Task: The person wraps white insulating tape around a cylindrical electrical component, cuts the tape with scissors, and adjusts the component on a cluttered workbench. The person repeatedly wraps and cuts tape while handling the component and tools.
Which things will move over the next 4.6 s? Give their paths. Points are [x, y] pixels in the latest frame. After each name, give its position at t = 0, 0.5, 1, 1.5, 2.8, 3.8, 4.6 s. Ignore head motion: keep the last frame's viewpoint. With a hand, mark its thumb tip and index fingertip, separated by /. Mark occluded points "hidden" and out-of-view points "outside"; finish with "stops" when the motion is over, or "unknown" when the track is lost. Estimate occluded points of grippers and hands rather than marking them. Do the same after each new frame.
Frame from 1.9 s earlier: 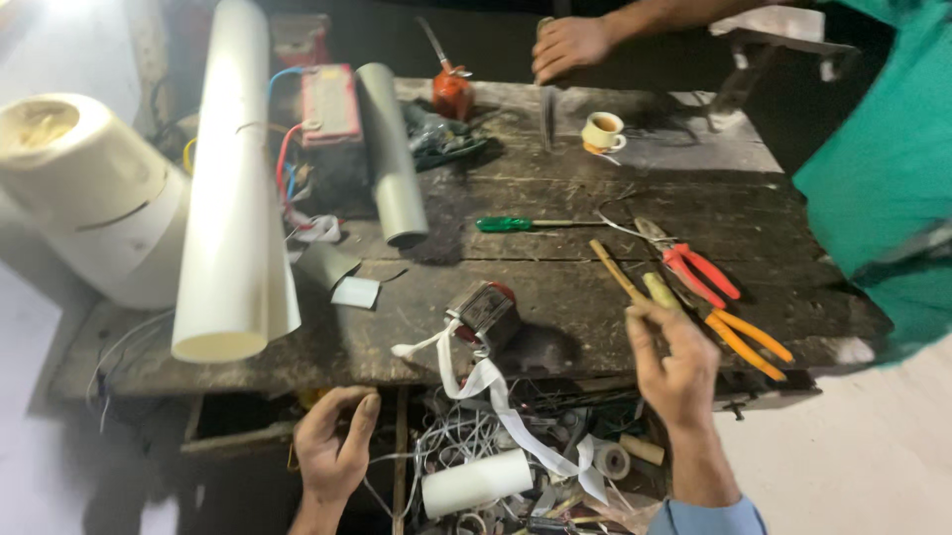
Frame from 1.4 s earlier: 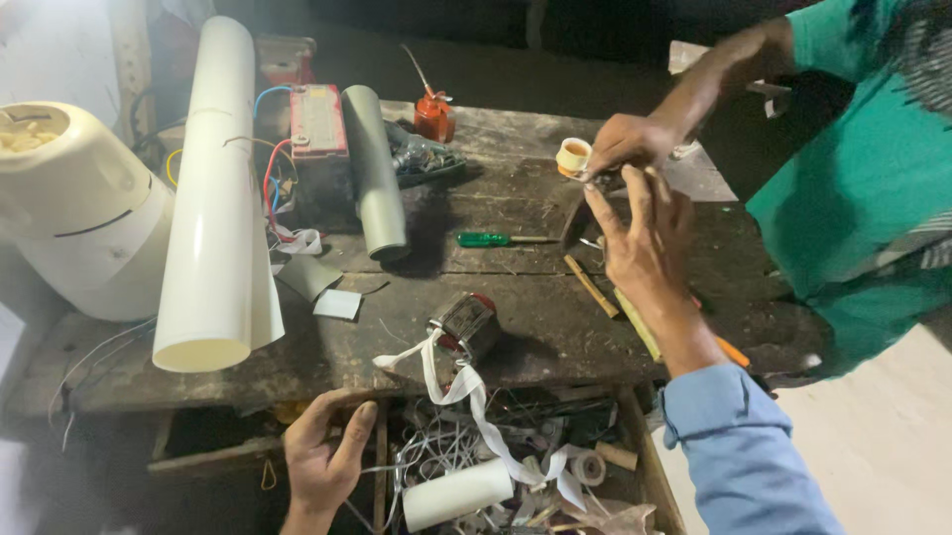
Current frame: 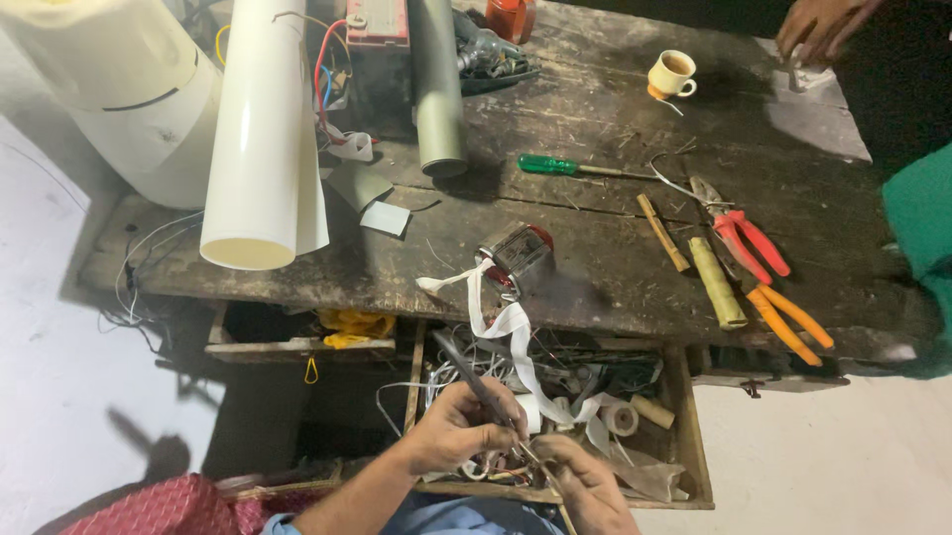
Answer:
large brass-handled scissors: [503, 422] [512, 419] [498, 396] [482, 384] [472, 330] [708, 343] [620, 263]
white cloth tape strip: [521, 345] [521, 345] [507, 328] [502, 335] [496, 341] [510, 351] [545, 366]
left hand: [508, 439]/[510, 416] [510, 464]/[524, 417] [466, 269]/[462, 243] [452, 265]/[458, 251] [466, 274]/[464, 265] [453, 244]/[444, 235] [583, 274]/[577, 260]
right hand: [561, 475]/[537, 455] [514, 500]/[496, 488] [527, 462]/[490, 467] [518, 432]/[474, 449] [462, 391]/[451, 406] [671, 395]/[692, 400] [625, 295]/[618, 260]

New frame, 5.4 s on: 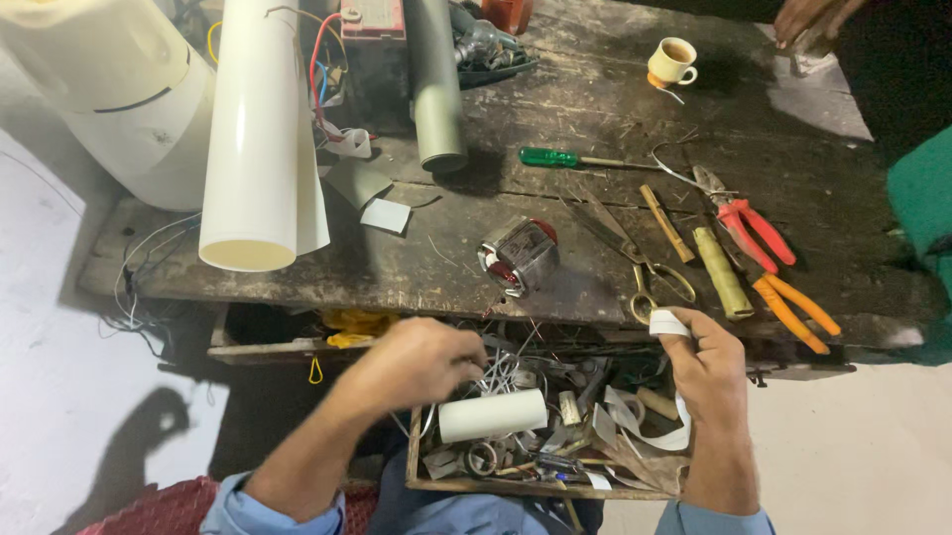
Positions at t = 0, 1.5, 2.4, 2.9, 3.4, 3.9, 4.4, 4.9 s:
white cloth tape strip: [680, 409] [571, 388] [568, 354] [586, 358] [535, 361] [528, 327] [507, 335] [498, 332]
left hand: [474, 373]/[473, 361] [454, 278]/[463, 288] [540, 352]/[539, 320] [508, 340]/[504, 346] [522, 341]/[513, 334] [482, 291]/[490, 295] [494, 275]/[499, 264] [492, 263]/[498, 264]
right hand: [659, 325]/[660, 311] [539, 306]/[536, 246] [558, 344]/[556, 307] [589, 373]/[589, 313] [530, 356]/[526, 338] [533, 275]/[537, 268] [502, 252]/[506, 246] [492, 256]/[494, 250]

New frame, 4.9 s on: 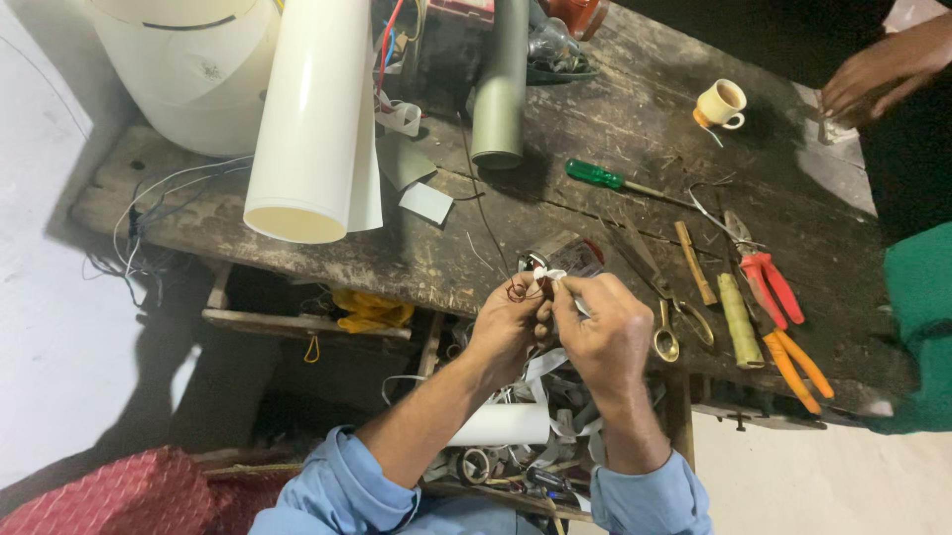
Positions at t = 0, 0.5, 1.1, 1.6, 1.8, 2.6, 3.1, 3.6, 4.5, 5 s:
white cloth tape strip: [546, 361] [563, 377] [556, 361] [579, 370] [551, 368] [579, 346] [573, 340] [576, 330] [607, 351] [569, 274]
left hand: [542, 285]/[549, 288] [538, 295]/[545, 290] [548, 288]/[550, 292] [519, 332]/[525, 335] [530, 414]/[536, 412] [534, 293]/[541, 274] [538, 285]/[550, 282] [502, 318]/[511, 324] [541, 355]/[544, 361] [514, 338]/[519, 345]
right hand: [561, 285]/[565, 280] [574, 302]/[577, 293] [557, 282]/[562, 277] [587, 319]/[593, 274] [568, 383]/[553, 341] [584, 297]/[586, 283] [566, 302]/[563, 281] [593, 292]/[605, 267] [624, 254]/[604, 274] [619, 188]/[604, 219]

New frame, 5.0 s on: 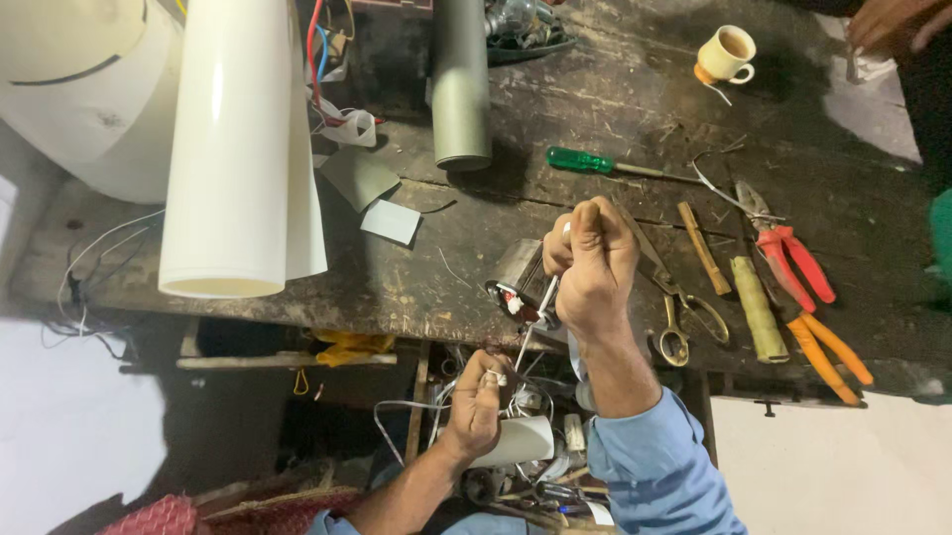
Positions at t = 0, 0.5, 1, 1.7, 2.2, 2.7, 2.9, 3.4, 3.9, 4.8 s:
white cloth tape strip: [547, 305] [592, 381] [588, 450] [570, 458] [558, 441] [559, 438] [561, 425] [572, 392] [554, 346] [549, 430]
cylindrical metal motor stator: [527, 279] [533, 305] [542, 301] stops
left hand: [498, 374]/[504, 381] [516, 422]/[519, 417] [577, 507]/[598, 478] [549, 507]/[556, 509] [544, 496]/[544, 503] [560, 504]/[550, 516] [565, 509]/[555, 520] [539, 469]/[532, 470] [547, 407]/[531, 416] [553, 514]/[566, 478]
right hand: [590, 209]/[578, 244] [618, 260]/[595, 286] [585, 526]/[600, 516] [596, 501]/[602, 494] [575, 444]/[574, 424] [562, 459]/[548, 430] [582, 451]/[571, 444] [661, 321]/[648, 318] [597, 244]/[600, 248] [643, 410]/[645, 402]

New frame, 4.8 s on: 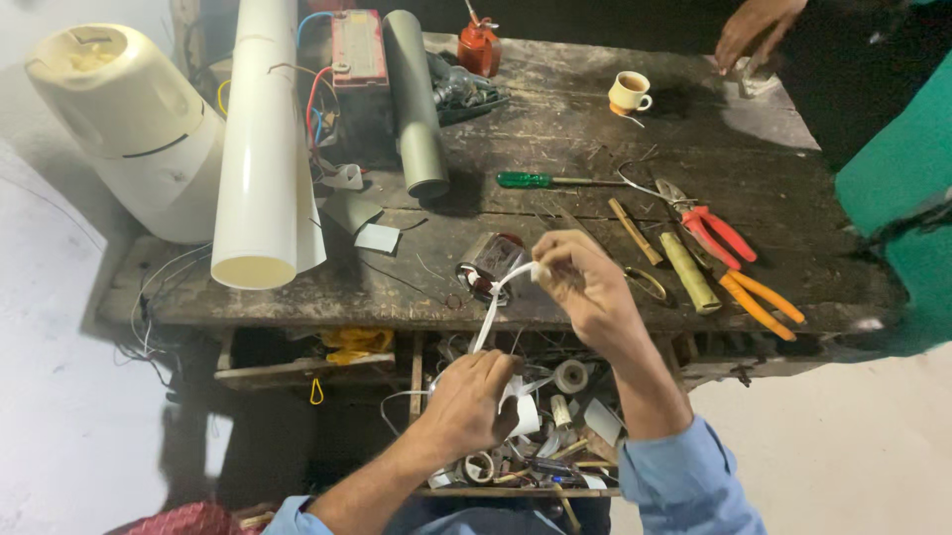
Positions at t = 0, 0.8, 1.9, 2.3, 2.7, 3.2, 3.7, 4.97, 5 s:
large brass-handled scissors: [625, 270] [625, 270] [625, 270] [625, 270] [625, 270] [625, 270] [625, 270] [587, 347] [585, 346]
white cloth tape strip: [488, 320] [503, 320] [554, 270] [544, 259] [535, 258] [519, 286] [494, 397] [496, 390] [495, 390]
left hand: [512, 406]/[514, 369] [511, 384]/[522, 365] [432, 309]/[428, 307] [487, 353]/[481, 343] [471, 333]/[454, 321] [469, 308]/[451, 296] [474, 298]/[475, 284] [471, 299]/[468, 300] [472, 299]/[470, 301]
right hand: [537, 276]/[540, 272] [517, 389]/[510, 330] [610, 266]/[614, 265] [618, 233]/[593, 247] [569, 208]/[569, 239] [528, 318]/[537, 328] [572, 318]/[579, 303] [621, 393]/[631, 388] [618, 390]/[628, 385]

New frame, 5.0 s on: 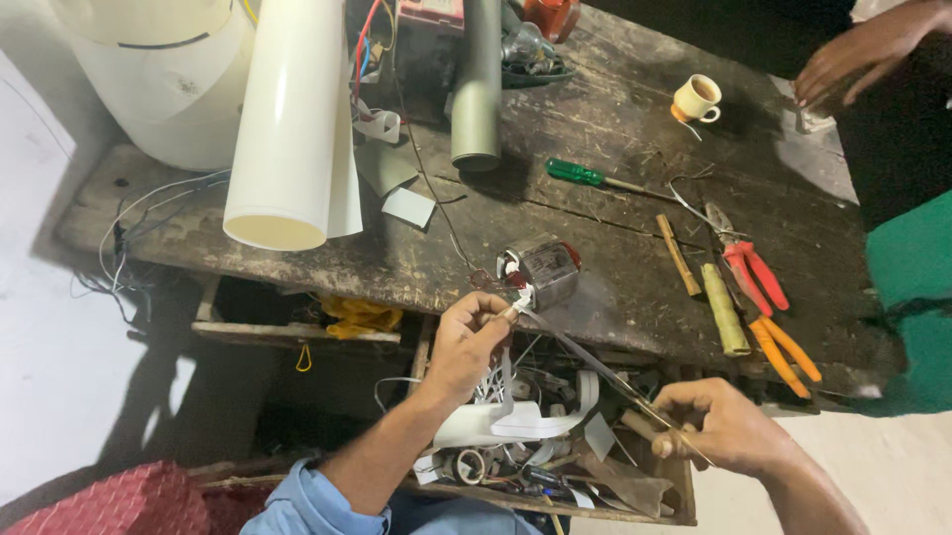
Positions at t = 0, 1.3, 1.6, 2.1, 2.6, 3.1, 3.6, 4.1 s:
large brass-handled scissors: [617, 385] [588, 359] [586, 359] [659, 387] [661, 341] [674, 296] stops
white cloth tape strip: [521, 421] [514, 421] [509, 421] [512, 419] [542, 423] [516, 386] [518, 391] [523, 393]
cylindrical metal motor stator: [540, 273] [540, 273] [540, 273] [540, 273] [540, 273] [533, 278] [601, 294] [609, 311]
left hand: [511, 314]/[507, 315] [516, 315]/[521, 325] [515, 312]/[522, 316] [492, 340]/[494, 332] [530, 361]/[538, 334] [464, 299]/[464, 282] [455, 297]/[457, 281] [462, 305]/[463, 291]
right hand: [653, 447]/[656, 437] [603, 416]/[623, 413] [602, 417]/[619, 413] [679, 481]/[686, 463] [648, 381]/[661, 385] [504, 323]/[579, 250] [644, 310]/[623, 264] [717, 343]/[658, 294]

